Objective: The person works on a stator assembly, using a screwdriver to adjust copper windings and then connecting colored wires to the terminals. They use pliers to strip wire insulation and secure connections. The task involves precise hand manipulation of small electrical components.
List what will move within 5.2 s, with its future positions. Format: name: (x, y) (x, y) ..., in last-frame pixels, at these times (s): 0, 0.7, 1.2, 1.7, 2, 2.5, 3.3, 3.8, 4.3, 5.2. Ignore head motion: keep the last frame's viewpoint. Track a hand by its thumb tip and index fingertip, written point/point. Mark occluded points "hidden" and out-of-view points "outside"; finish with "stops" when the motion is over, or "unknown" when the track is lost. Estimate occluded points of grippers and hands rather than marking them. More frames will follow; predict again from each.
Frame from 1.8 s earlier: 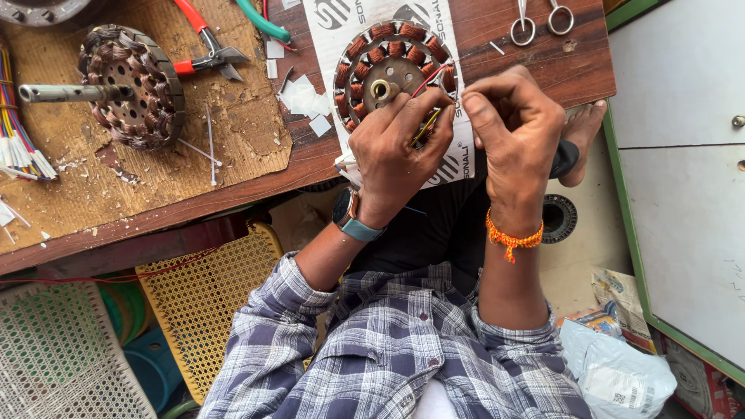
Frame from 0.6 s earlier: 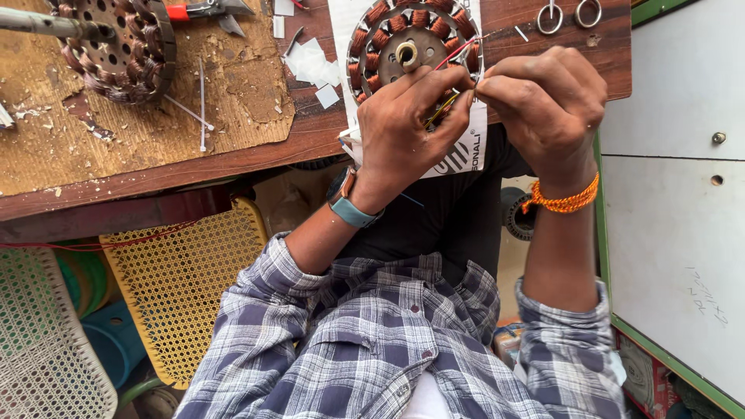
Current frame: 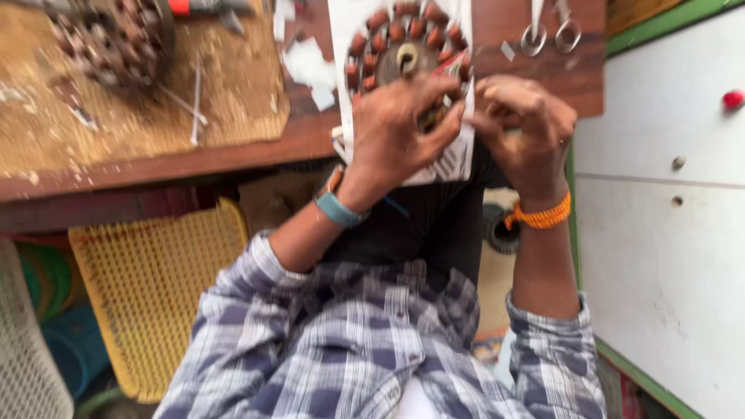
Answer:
copper-wound stator: (407, 63) (404, 58) (404, 49) (415, 56) (421, 53) (425, 69) (430, 58) (432, 52) (418, 60) hidden
red lead wire: (448, 63) (444, 54) (438, 44) (442, 51) (447, 50) (448, 60) (449, 60) (448, 67) (448, 78) hidden
left hand: (461, 111)/(455, 90) (456, 94)/(457, 77) (447, 88)/(453, 67) (454, 97)/(456, 81) (451, 98)/(454, 78) (462, 94)/(464, 80) (458, 95)/(463, 81) (458, 105)/(463, 90) (453, 113)/(457, 94) (429, 125)/(438, 114)
right hand: (472, 125)/(510, 88) (498, 99)/(501, 76) (470, 99)/(469, 84) (468, 91)/(472, 84) (471, 112)/(480, 86) (476, 97)/(474, 110) (470, 108)/(482, 91) (487, 85)/(485, 117) (473, 104)/(472, 99) unknown

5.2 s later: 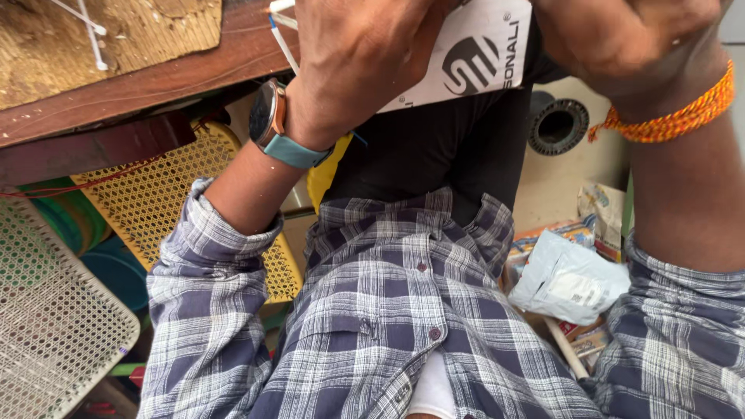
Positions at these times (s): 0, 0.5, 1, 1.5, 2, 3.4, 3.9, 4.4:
blue lead wire: (359, 139) (343, 127) (331, 118) (439, 208) (460, 208) (378, 116) (352, 83) (365, 61)
red lead wire: hidden hidden outside (453, 21) outside stops
yellow lead wire: hidden hidden (381, 43) (465, 73) outside stops
left hand: (434, 1)/outside (428, 58)/(421, 9) (287, 62)/(272, 29) (369, 158)/(361, 137) (443, 234)/(458, 213) (365, 46)/(405, 22) (369, 38)/outside (387, 14)/outside

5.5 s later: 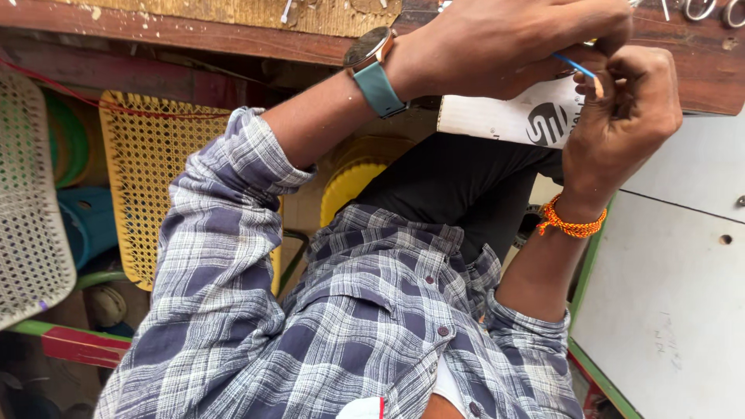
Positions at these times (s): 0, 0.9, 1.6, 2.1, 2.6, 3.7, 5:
blue lead wire: (570, 63) (568, 69) (557, 69) (556, 69) (581, 72) hidden hidden
left hand: (588, 73)/(599, 46) (571, 74)/(590, 58) (551, 79)/(584, 44) (554, 79)/(576, 47) (576, 85)/(568, 66) (609, 89)/(642, 71) (605, 92)/(636, 77)
right hand: (587, 58)/(605, 71) (576, 71)/(597, 77) (632, 95)/(646, 74) (590, 74)/(606, 69) (568, 92)/(605, 66) (631, 111)/(634, 118) (628, 74)/(636, 82)

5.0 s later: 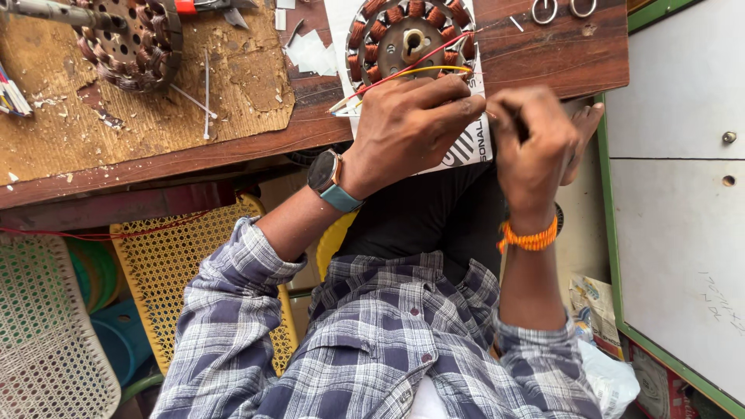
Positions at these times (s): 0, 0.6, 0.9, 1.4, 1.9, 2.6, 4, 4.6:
copper-wound stator: (411, 49) (405, 62) (403, 55) (407, 62) (406, 71) (413, 56) (420, 51) (416, 49)
left hand: (471, 117)/(484, 101) (465, 129)/(473, 113) (466, 127)/(472, 112) (472, 124)/(474, 110) (465, 131)/(471, 114) (482, 113)/(477, 103) (493, 99)/(474, 100) (484, 91)/(463, 94)
right hand: (483, 96)/(497, 98) (489, 115)/(500, 119) (495, 104)/(505, 112) (480, 105)/(491, 110) (487, 104)/(502, 109) (556, 79)/(538, 86) (508, 84)/(501, 90) (493, 86)/(485, 87)

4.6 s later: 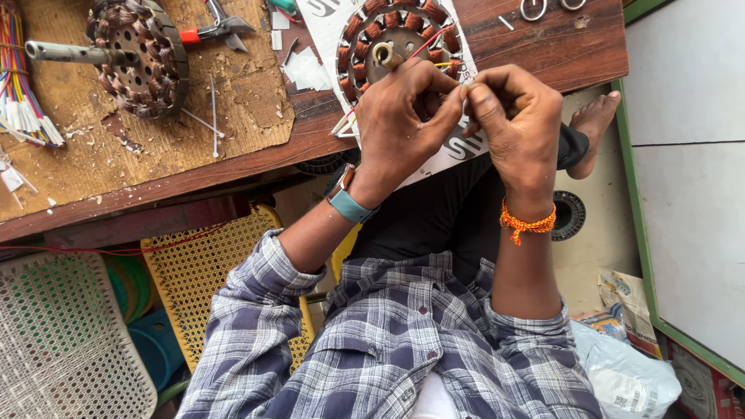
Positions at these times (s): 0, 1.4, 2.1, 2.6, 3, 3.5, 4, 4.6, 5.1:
copper-wound stator: (397, 56) (397, 60) (393, 59) (392, 60) (390, 62) (391, 63) (396, 70) (389, 78) (389, 83)
left hand: (466, 90)/(446, 94) (458, 96)/(450, 87) (457, 97)/(452, 89) (457, 99)/(451, 91) (455, 99)/(448, 93) (454, 102)/(448, 96) (454, 118)/(450, 106) (443, 127)/(443, 113) (444, 129)/(442, 117)
right hand: (475, 84)/(470, 86) (482, 101)/(484, 81) (485, 79)/(499, 61) (471, 74)/(492, 47) (472, 84)/(487, 72) (478, 91)/(494, 56) (456, 107)/(472, 104) (451, 118)/(451, 116) (443, 135)/(460, 112)

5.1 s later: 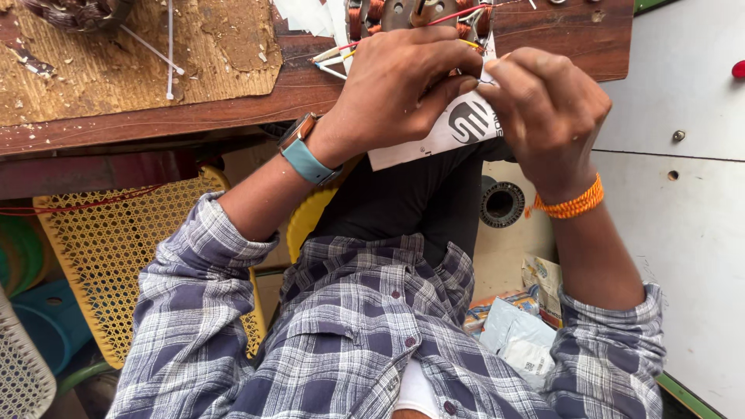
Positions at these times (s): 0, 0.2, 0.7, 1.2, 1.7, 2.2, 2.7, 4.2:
right hand: (475, 86)/(501, 61) (484, 79)/(494, 71) (490, 76)/(493, 81) (488, 84)/(492, 92) (491, 76)/(493, 87) (495, 70)/(496, 72) (490, 78)/(493, 67) (500, 76)/(504, 76)

